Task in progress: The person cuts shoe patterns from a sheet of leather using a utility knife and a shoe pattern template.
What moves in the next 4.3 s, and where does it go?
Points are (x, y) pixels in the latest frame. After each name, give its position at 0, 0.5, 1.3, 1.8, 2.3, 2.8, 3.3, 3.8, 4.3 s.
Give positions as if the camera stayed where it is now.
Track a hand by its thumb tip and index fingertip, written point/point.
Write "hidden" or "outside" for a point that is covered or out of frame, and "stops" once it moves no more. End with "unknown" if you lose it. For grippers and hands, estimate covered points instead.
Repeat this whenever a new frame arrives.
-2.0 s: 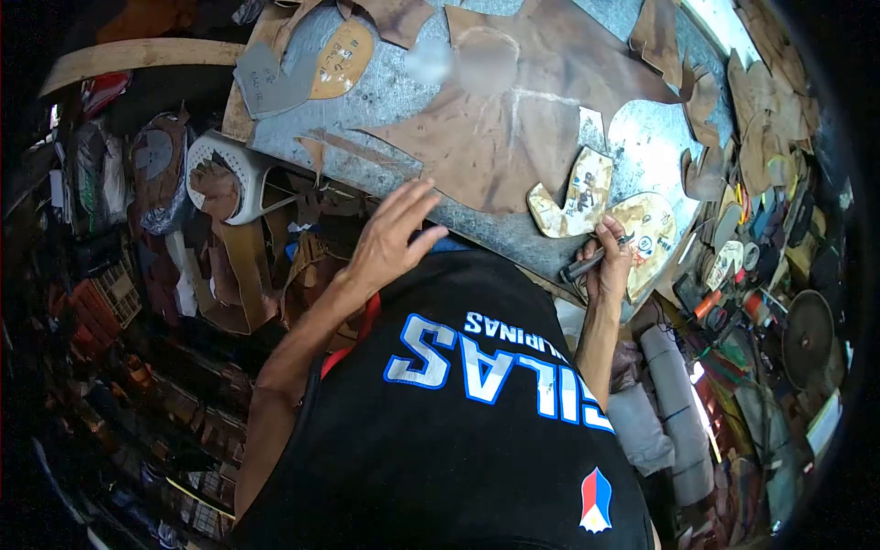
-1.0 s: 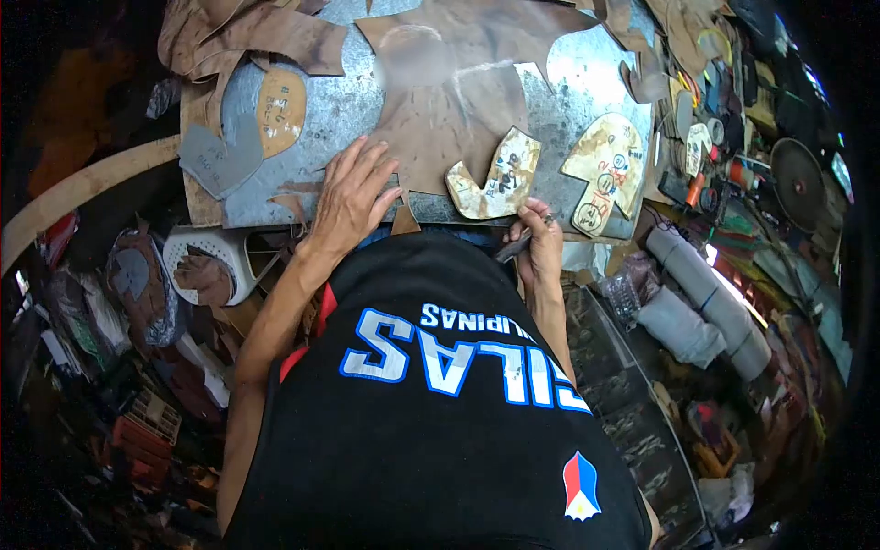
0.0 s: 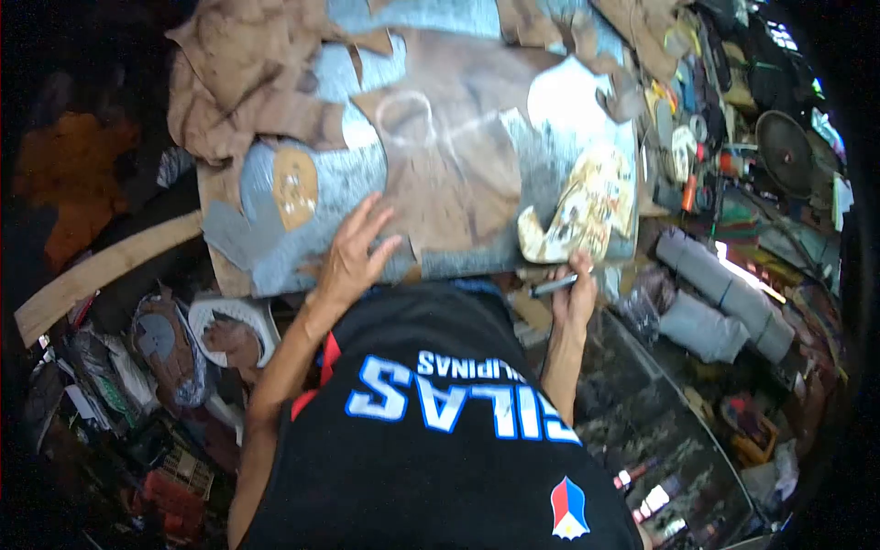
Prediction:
cream J-shaped shoe pattern template: (565, 227) (561, 218) (510, 180) (473, 164) (484, 147) stops
large brown leather sheet with chalk marks: (444, 148) (447, 144) (417, 210) (414, 214) (410, 216) (451, 214) stops
utility knife with dark handle: (555, 285) (556, 274) (540, 228) (515, 206) (561, 197) hidden hidden hidden (545, 308)
left hand: (394, 240)/(387, 209) (404, 203)/(390, 174) (350, 217)/(358, 192) (436, 161)/(435, 105) (369, 164)/(380, 136) (397, 167)/(402, 140) (453, 172)/(439, 116) (453, 176)/(444, 122) (454, 179)/(451, 138)
right hand: (574, 257)/(579, 252) (574, 245)/(574, 236) (539, 194)/(535, 184) (506, 169)/(502, 160) (561, 195)/(565, 172) (576, 139)/(574, 117) (512, 201)/(513, 172) (503, 196)/(513, 174) (549, 262)/(534, 263)

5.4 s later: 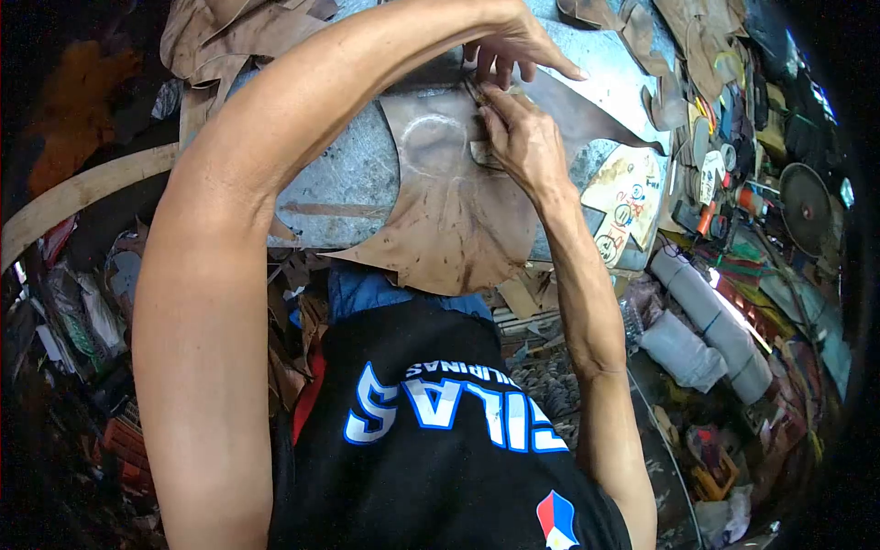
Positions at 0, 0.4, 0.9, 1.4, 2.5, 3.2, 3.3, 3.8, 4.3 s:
utility knife with dark handle: (476, 96) (477, 96) hidden hidden (505, 132) (519, 148) (520, 149) (521, 158) (499, 169)
left hand: (576, 70)/(531, 72) (581, 98)/(537, 88) (575, 110)/(533, 91) (575, 121)/(534, 94) (478, 118)/(485, 107) (476, 142)/(493, 108) (478, 142)/(495, 107) (480, 142)/(494, 108) (490, 139)/(500, 107)
right hand: (488, 110)/(488, 88) (480, 117)/(478, 98) (476, 117)/(474, 94) (473, 123)/(470, 101) (519, 149)/(513, 132) (534, 164)/(527, 148) (534, 167)/(528, 152) (528, 174)/(529, 160) (496, 161)/(508, 165)

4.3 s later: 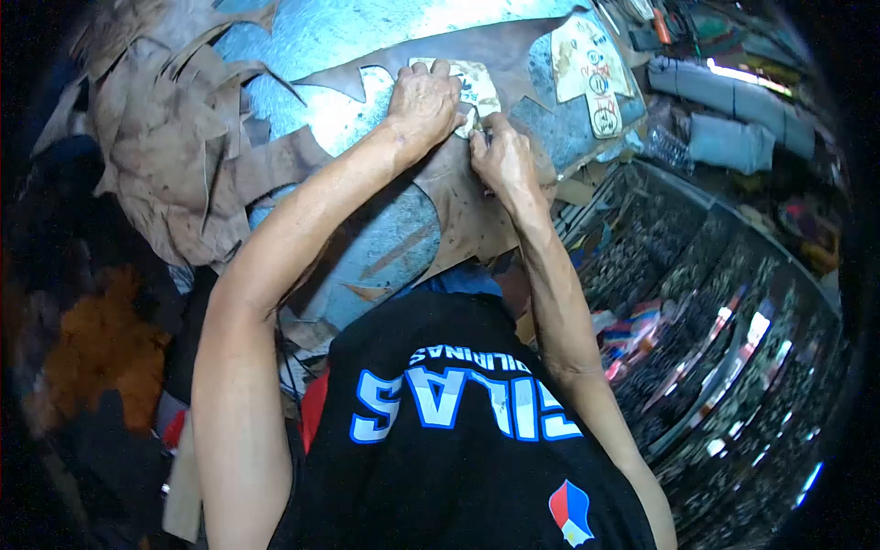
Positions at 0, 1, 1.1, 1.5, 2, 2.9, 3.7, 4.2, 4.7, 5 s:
utility knife with dark handle: (484, 135) (443, 190) (469, 196) (467, 149) (467, 145) (496, 148) (501, 133) (503, 132) (496, 133) (510, 123)
right hand: (477, 132)/(487, 125) (440, 157)/(451, 160) (461, 169)/(462, 163) (475, 154)/(468, 134) (481, 155)/(468, 139) (506, 153)/(491, 139) (515, 132)/(498, 127) (519, 126)/(492, 127) (518, 126)/(492, 126) (525, 117)/(500, 118)

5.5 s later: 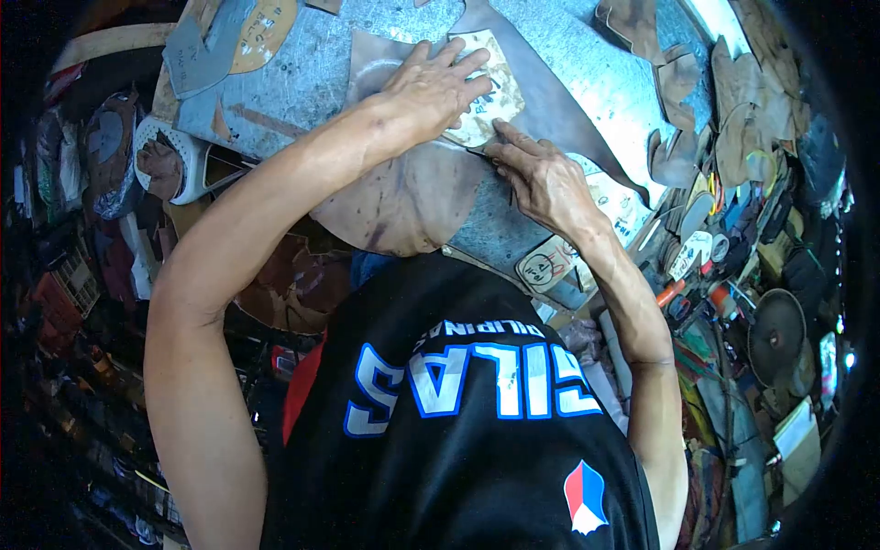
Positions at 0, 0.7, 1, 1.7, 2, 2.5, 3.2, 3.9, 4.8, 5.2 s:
utility knife with dark handle: (495, 159) (498, 145) (510, 134) (545, 101) (557, 94) (514, 62) (517, 76) (557, 138) (480, 31) (500, 30)
right hand: (510, 171)/(490, 150) (530, 161)/(502, 138) (539, 145)/(511, 128) (564, 99)/(546, 93) (572, 91)/(555, 87) (517, 69)/(513, 44) (526, 81)/(522, 62) (555, 140)/(552, 118) (492, 35)/(476, 21) (511, 34)/(500, 24)

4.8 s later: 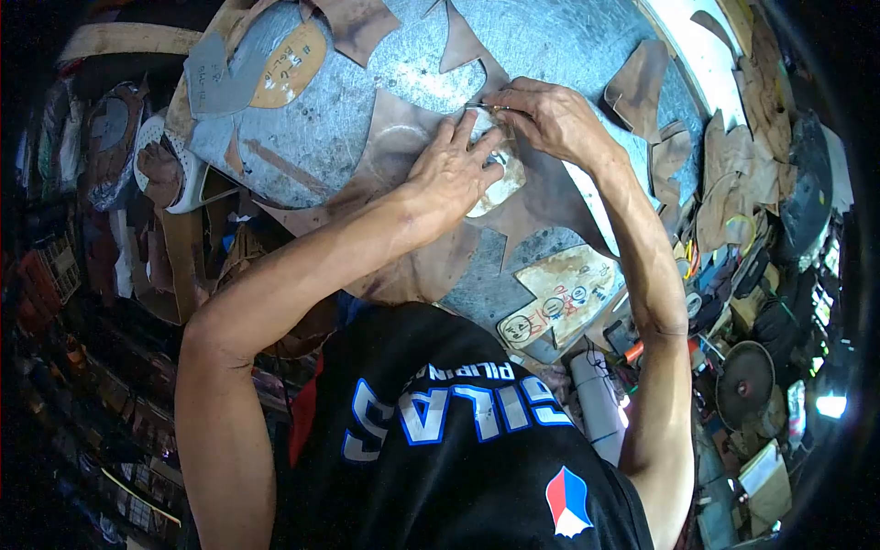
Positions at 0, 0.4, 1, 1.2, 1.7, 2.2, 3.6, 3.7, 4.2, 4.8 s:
utility knife with dark handle: (498, 110) (515, 110) (537, 102) (538, 102) (573, 107) (556, 218) (503, 240) (502, 238) (568, 311) (586, 243)
long angular brown leather offcut: hidden hidden hidden hidden hidden hidden (557, 229) (557, 229) (571, 243) (539, 219)
small pointed brown leather scrap: hidden hidden (467, 47) (467, 47) (467, 47) (466, 28) (302, 55) stops
left hand: (460, 186)/(488, 167) (461, 184)/(485, 168) (465, 180)/(486, 165) (479, 188)/(505, 148) (480, 187)/(519, 123) (482, 79)/(520, 59) (487, 214)/(507, 204) (489, 213)/(504, 204) (555, 241)/(579, 238) (580, 215)/(586, 205)
right hand: (509, 116)/(495, 99) (525, 115)/(516, 103) (543, 105)/(531, 95) (543, 104)/(531, 92) (575, 110)/(564, 97) (546, 223)/(562, 201) (498, 257)/(510, 234) (496, 257)/(509, 234) (562, 314)/(584, 299) (580, 257)/(593, 242)

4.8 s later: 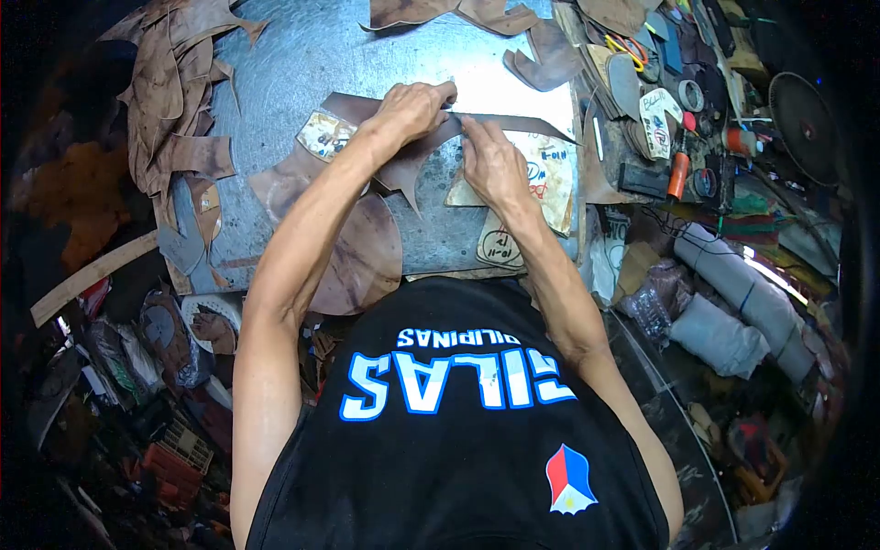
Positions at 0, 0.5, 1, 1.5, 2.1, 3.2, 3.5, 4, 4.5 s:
cream J-shaped shoe pattern template: (327, 135) (327, 135) (327, 135) (327, 135) (327, 135) (327, 135) (327, 135) (334, 155) (562, 50)
utility knife with dark handle: (461, 126) (482, 167) (532, 120) (528, 122) (514, 183) (524, 257) (408, 166) (365, 120) (614, 82)
long angular brown leather offcut: (415, 148) (414, 147) (408, 81) (448, 121) (453, 155) outside stops
left hand: (445, 113)/(444, 102) (446, 116)/(460, 101) (403, 60)/(406, 52) (421, 75)/(433, 54) (456, 110)/(461, 106) (274, 30)/(252, 30) (336, 200)/(295, 160) (360, 206)/(311, 169) (360, 206)/(312, 169)
right hand: (468, 142)/(468, 121) (484, 176)/(484, 156) (531, 127)/(533, 106) (536, 55)/(521, 27) (504, 141)/(497, 132) (515, 218)/(509, 212) (401, 172)/(401, 147) (350, 141)/(363, 133) (588, 49)/(590, 51)

